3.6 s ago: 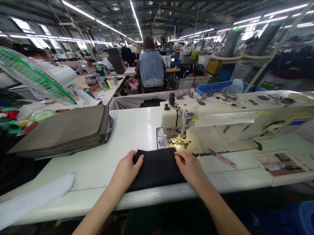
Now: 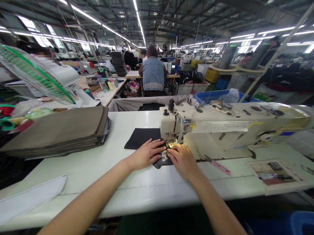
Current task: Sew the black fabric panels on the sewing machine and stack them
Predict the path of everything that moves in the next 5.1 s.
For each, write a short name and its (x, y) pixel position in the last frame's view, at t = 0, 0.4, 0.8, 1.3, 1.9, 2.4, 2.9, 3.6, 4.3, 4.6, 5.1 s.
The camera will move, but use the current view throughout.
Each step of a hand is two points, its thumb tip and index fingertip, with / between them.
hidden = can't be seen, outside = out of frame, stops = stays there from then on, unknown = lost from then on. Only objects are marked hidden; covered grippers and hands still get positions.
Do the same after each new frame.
black and olive fabric panel: (147, 139) (146, 137) (144, 136) (136, 146) (145, 164) (147, 164) (148, 161) (147, 154) (147, 136) (146, 137) (141, 141)
left hand: (160, 156)/(167, 149) (160, 153)/(166, 146) (160, 151)/(160, 139) (142, 143)/(146, 141) (142, 176)/(152, 164) (163, 170)/(167, 155) (163, 168)/(167, 153) (161, 181)/(170, 171) (159, 151)/(165, 145) (160, 152)/(165, 145) (151, 152)/(153, 142)
right hand: (170, 154)/(167, 152) (172, 162)/(168, 158) (173, 165)/(170, 161) (176, 169)/(173, 164) (162, 164)/(157, 157) (170, 168)/(166, 159) (170, 165)/(165, 158) (173, 176)/(168, 169) (170, 158)/(167, 155) (170, 166)/(168, 158) (171, 168)/(168, 160)

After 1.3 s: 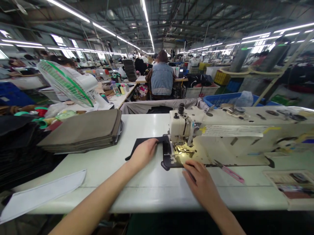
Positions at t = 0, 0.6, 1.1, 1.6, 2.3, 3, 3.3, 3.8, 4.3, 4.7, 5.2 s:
black and olive fabric panel: (146, 146) (155, 164) (157, 164) (158, 162) (157, 154) (156, 137) (156, 138) (151, 142) hidden hidden hidden
black and olive fabric panel: (86, 126) (86, 126) (86, 126) (86, 126) (86, 126) (86, 126) (86, 126) (86, 126) (86, 126) (84, 128) (103, 126)
left hand: (152, 144)/(156, 142) (152, 176)/(161, 165) (172, 171)/(176, 156) (172, 169)/(176, 154) (170, 181)/(179, 172) (169, 153)/(174, 147) (169, 153)/(174, 147) (161, 153)/(162, 143) (103, 132)/(107, 134) (103, 133)/(101, 133) (121, 141)/(121, 144)
right hand: (185, 171)/(182, 166) (171, 165)/(166, 157) (179, 170)/(175, 161) (179, 167)/(174, 159) (182, 178)/(177, 171) (179, 160)/(176, 156) (179, 168)/(177, 159) (180, 170)/(177, 162) (179, 173)/(177, 164) (179, 174)/(178, 164) (177, 175)/(174, 163)

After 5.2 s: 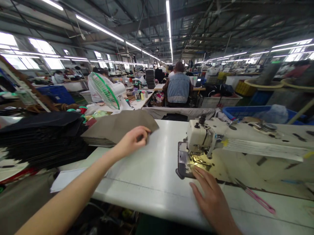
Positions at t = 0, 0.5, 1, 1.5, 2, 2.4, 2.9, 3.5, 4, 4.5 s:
black and olive fabric panel: (132, 126) (179, 195) (174, 176) (175, 179) (174, 180) (175, 180) (176, 181) (180, 184) (172, 168) (172, 166)
left hand: (144, 141)/(144, 143) (160, 228)/(166, 233) (163, 163)/(161, 167) (160, 166)/(157, 169) (160, 166)/(158, 168) (158, 163)/(156, 167) (157, 166)/(157, 163) (176, 185)/(175, 166) (187, 179)/(191, 162) (187, 178)/(191, 160)
right hand: (193, 184)/(191, 170) (220, 230)/(203, 224) (192, 174)/(193, 164) (196, 176)/(191, 171) (197, 176)/(191, 172) (195, 176)/(191, 174) (195, 177)/(190, 173) (195, 184)/(190, 173) (196, 173)/(189, 165) (195, 172)/(188, 164)

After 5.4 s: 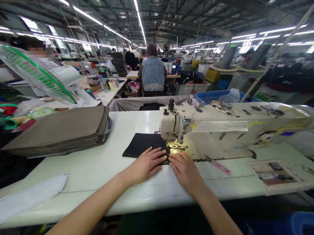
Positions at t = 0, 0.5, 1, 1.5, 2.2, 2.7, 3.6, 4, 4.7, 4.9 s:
black and olive fabric panel: (147, 146) (146, 136) (145, 136) (138, 140) (149, 164) (148, 163) (147, 159) (147, 146) (146, 137) (146, 137)
left hand: (161, 168)/(169, 158) (160, 152)/(166, 146) (161, 150)/(161, 138) (144, 144)/(149, 141) (147, 175)/(154, 159) (163, 168)/(167, 153) (160, 174)/(170, 164) (160, 169)/(168, 161) (160, 153)/(166, 146) (160, 153)/(165, 145)
right hand: (171, 163)/(167, 159) (171, 158)/(167, 155) (173, 161)/(169, 158) (174, 164)/(172, 160) (156, 171)/(152, 160) (170, 168)/(165, 158) (171, 175)/(168, 165) (170, 166)/(166, 160) (170, 160)/(167, 155) (171, 160)/(166, 155)

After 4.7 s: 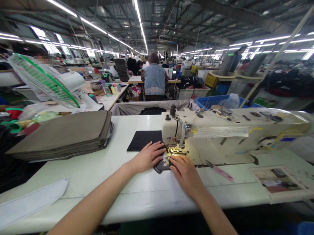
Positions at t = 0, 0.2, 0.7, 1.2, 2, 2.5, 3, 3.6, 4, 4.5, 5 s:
black and olive fabric panel: (68, 131) (68, 131) (68, 131) (68, 131) (65, 131) (151, 175) (152, 170) (148, 177) (150, 181) stops
left hand: (162, 158)/(167, 151) (162, 157)/(167, 150) (156, 163)/(161, 154) (126, 144)/(129, 138) (76, 128)/(75, 131) (147, 225)/(154, 229) (133, 161)/(130, 165) (131, 164)/(129, 170) (132, 168)/(130, 170) (133, 168)/(132, 171) (130, 168)/(129, 174)
right hand: (172, 165)/(168, 160) (172, 165)/(168, 160) (176, 170)/(172, 164) (175, 174)/(172, 166) (174, 175)/(173, 166) (170, 216)/(157, 186) (172, 168)/(171, 162) (168, 170)/(164, 168) (170, 171)/(165, 168) stops

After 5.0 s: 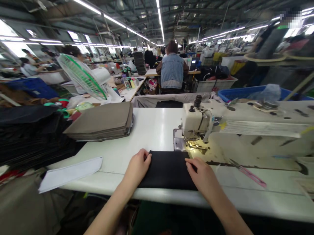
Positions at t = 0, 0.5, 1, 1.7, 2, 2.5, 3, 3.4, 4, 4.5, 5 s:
black and olive fabric panel: (168, 169) (168, 170) (168, 170) (166, 156) (165, 155) (165, 153) (167, 145) (166, 134) (165, 131) (164, 134) (154, 128)
left hand: (149, 154)/(148, 159) (148, 157)/(149, 159) (163, 164)/(165, 155) (182, 167)/(183, 148) (181, 166)/(183, 148) (180, 165)/(183, 148) (180, 171)/(188, 162) (178, 152)/(185, 146) (179, 148)/(184, 141) (175, 150)/(178, 140) (150, 126)/(152, 117)
right hand: (188, 163)/(183, 161) (187, 163)/(183, 162) (174, 164)/(172, 153) (187, 160)/(184, 151) (187, 159)/(185, 150) (188, 160)/(184, 151) (191, 168)/(187, 161) (188, 153)/(185, 149) (190, 160)/(187, 152) (195, 161)/(193, 154) (194, 162)/(192, 155)

